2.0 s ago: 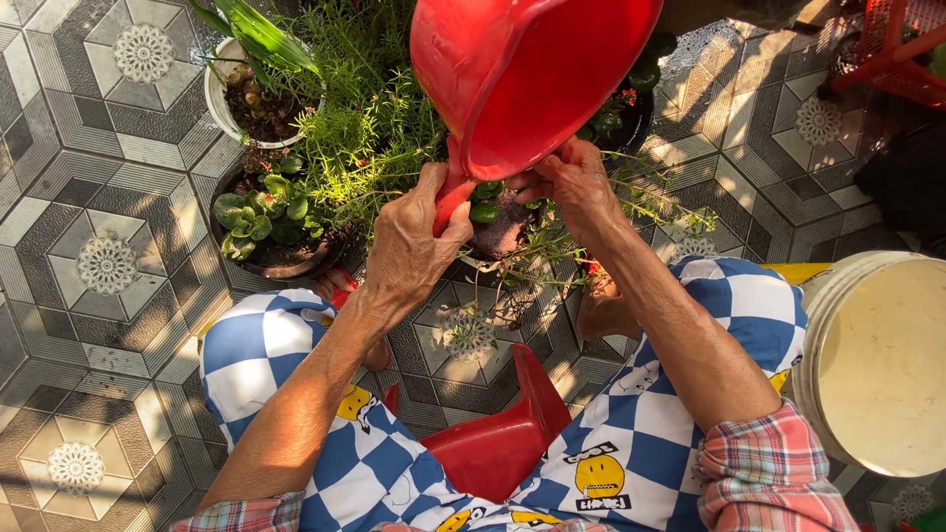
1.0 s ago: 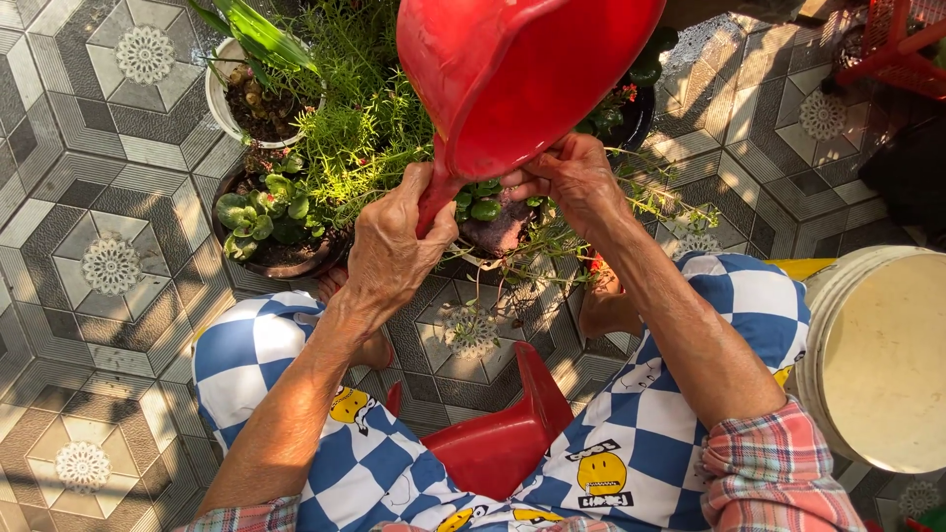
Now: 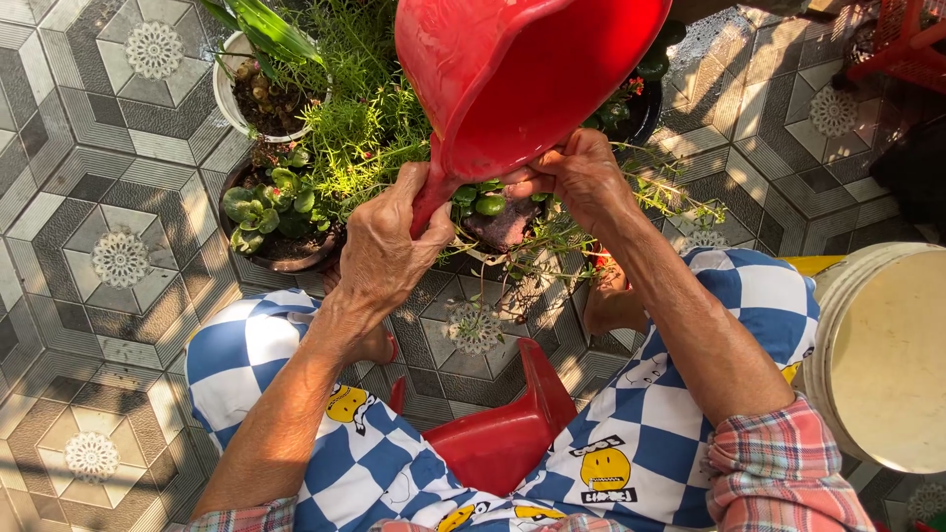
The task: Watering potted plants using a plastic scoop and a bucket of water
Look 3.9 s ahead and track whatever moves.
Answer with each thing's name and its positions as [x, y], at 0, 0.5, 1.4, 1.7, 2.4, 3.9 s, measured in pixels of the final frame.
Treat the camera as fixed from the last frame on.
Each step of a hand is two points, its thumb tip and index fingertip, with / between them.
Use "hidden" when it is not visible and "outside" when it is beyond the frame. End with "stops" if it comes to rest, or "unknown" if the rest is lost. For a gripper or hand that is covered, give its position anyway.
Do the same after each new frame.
red plastic water scoop: [520, 80] [507, 87] [513, 85] [515, 50] [536, 2] [463, 20]
left hand: [443, 207]/[433, 178] [427, 216]/[417, 188] [452, 204]/[445, 186] [469, 145]/[474, 175] [412, 99]/[417, 80] [361, 112]/[340, 60]
right hand: [520, 152]/[513, 141] [510, 161]/[501, 145] [535, 189]/[507, 179] [490, 184]/[472, 152] [551, 120]/[547, 94] [487, 151]/[479, 96]

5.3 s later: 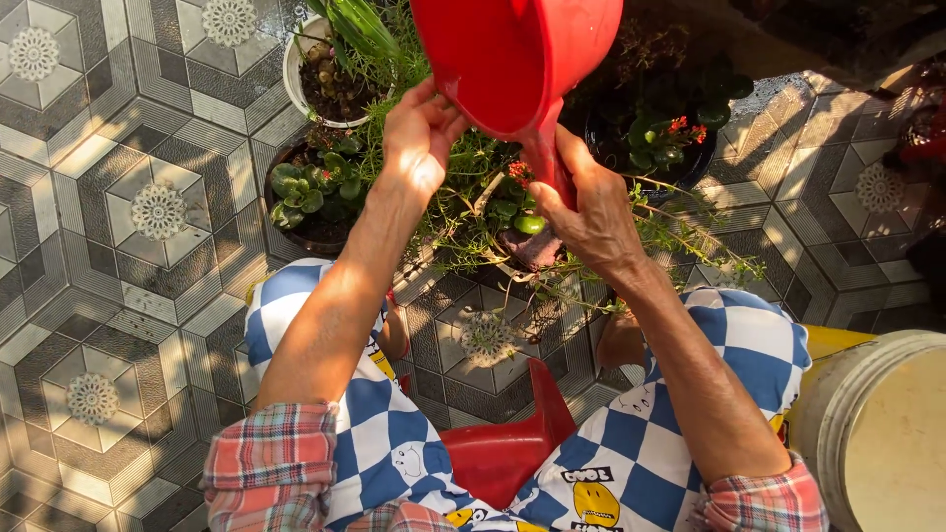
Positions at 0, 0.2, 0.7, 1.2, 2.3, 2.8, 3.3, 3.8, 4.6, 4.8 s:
red plastic water scoop: [517, 59] [549, 48] [509, 37] [472, 39] [478, 50] [489, 41] [445, 60] [535, 48] [936, 420] [893, 400]
left hand: [446, 130]/[442, 77] [460, 97]/[457, 46] [452, 91]/[444, 42] [415, 87]/[406, 46] [420, 100]/[409, 53] [425, 87]/[415, 52] [425, 103]/[440, 104] [423, 88]/[424, 64] [411, 141]/[411, 115] [403, 159]/[406, 132]
right hand: [537, 189]/[546, 125] [563, 161]/[565, 96] [531, 166]/[543, 109] [509, 181]/[516, 117] [521, 178]/[529, 115] [525, 176]/[531, 112] [506, 196]/[502, 144] [580, 177]/[583, 116] [942, 462]/[921, 478] [885, 428]/[886, 437]

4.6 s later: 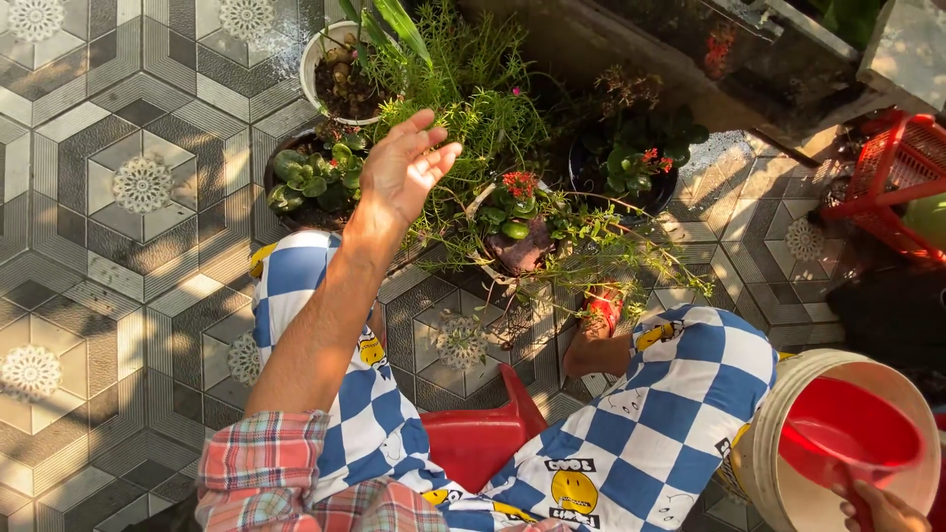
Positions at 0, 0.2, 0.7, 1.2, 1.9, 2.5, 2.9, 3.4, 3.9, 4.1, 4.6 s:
red plastic water scoop: [846, 434] [812, 418] [817, 431] [939, 331] [553, 64] [573, 53] [592, 67] [585, 24] [543, 18] [542, 21] [557, 21]
left hand: [428, 138]/[429, 117] [419, 152]/[421, 132] [420, 143]/[422, 123] [435, 139]/[439, 120] [434, 117]/[438, 99] [467, 115]/[471, 96] [448, 113]/[455, 84] [448, 105]/[449, 83] [461, 101]/[463, 71] [455, 100]/[459, 74] [454, 92]/[450, 59]
right hand: [851, 471]/[834, 486] [806, 443]/[807, 452] [831, 445]/[834, 463] outside [578, 176]/[588, 158] [568, 173]/[586, 149] [567, 173]/[587, 143] [574, 161]/[600, 127] [548, 152]/[569, 118] [543, 154]/[566, 119] [558, 148]/[587, 117]

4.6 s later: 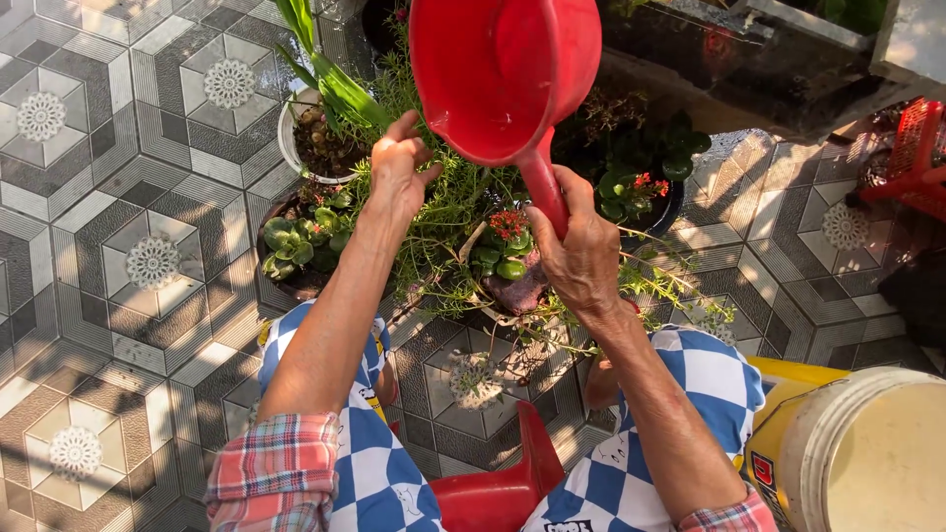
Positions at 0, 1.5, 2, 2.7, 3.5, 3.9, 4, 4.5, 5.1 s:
red plastic water scoop: [504, 77] [572, 63] [577, 89] [479, 91] [216, 155] [168, 175] [148, 179] [137, 199] [143, 129]
left hand: [423, 146]/[415, 112] [387, 112]/[379, 89] [401, 130]/[399, 112] [295, 94]/[306, 84] [247, 193]/[262, 170] [238, 189]/[237, 158] [225, 199]/[241, 168] [235, 204]/[241, 191] [256, 105]/[258, 104]
right hand: [527, 207]/[553, 171] [574, 187]/[594, 162] [585, 202]/[602, 182] [510, 210]/[525, 179] [284, 233]/[305, 191] [261, 223]/[249, 174] [241, 219]/[228, 176] [232, 235]/[211, 184] [229, 153]/[221, 102]

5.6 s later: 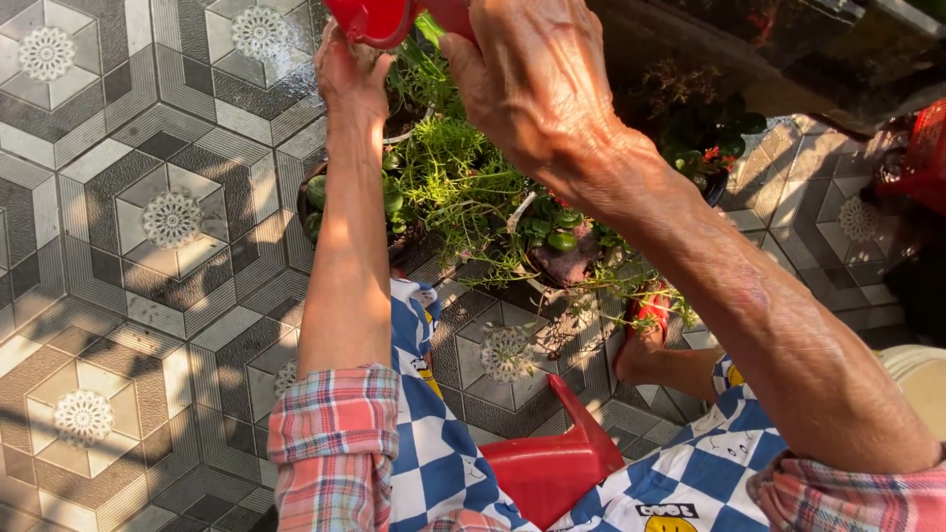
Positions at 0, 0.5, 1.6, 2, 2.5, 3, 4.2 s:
red plastic water scoop: [377, 18] hidden [834, 82] [880, 97] [858, 114] [762, 123] [663, 80]
left hand: [350, 21]/[347, 15] [358, 12]/[372, 3] [682, 101]/[684, 112] [716, 128]/[732, 99] [713, 133]/[727, 96] [643, 151]/[642, 129] [541, 180]/[544, 163]

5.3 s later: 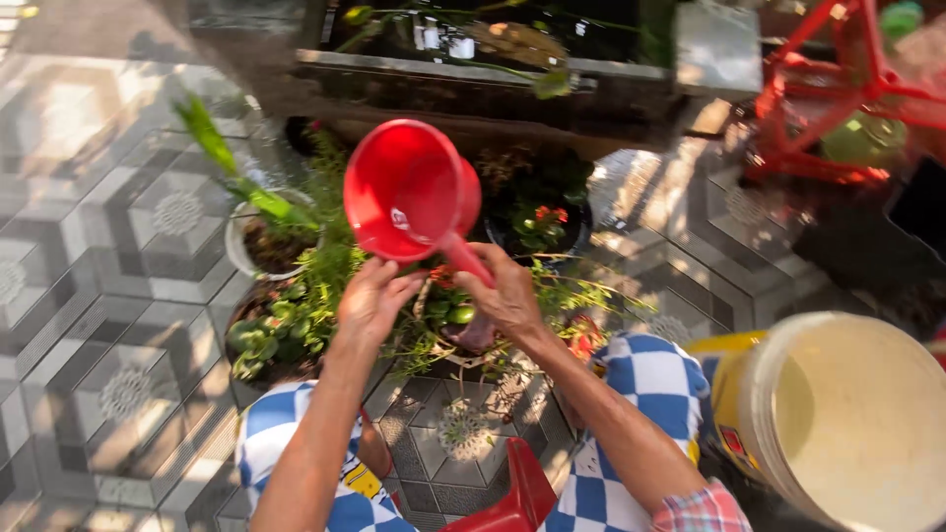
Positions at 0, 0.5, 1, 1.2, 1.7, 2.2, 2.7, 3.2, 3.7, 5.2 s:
red plastic water scoop: [411, 192] [404, 187] [396, 178] [389, 187] [402, 192] [427, 198] [415, 195] [370, 185] [399, 168] [791, 431]
left hand: [396, 261]/[393, 246] [400, 254]/[397, 242] [374, 249]/[371, 229] [370, 248]/[368, 227] [381, 254]/[386, 235] [404, 252]/[404, 237] [383, 245]/[363, 226] [349, 239]/[341, 223] [368, 234]/[362, 209] [178, 503]/[125, 472]
right hand: [454, 274]/[463, 244] [455, 272]/[464, 244] [451, 277]/[457, 243] [450, 286]/[454, 248] [470, 297]/[471, 259] [494, 297]/[498, 257] [471, 292]/[471, 256] [439, 278]/[436, 265] [452, 263]/[459, 226] [799, 480]/[793, 454]

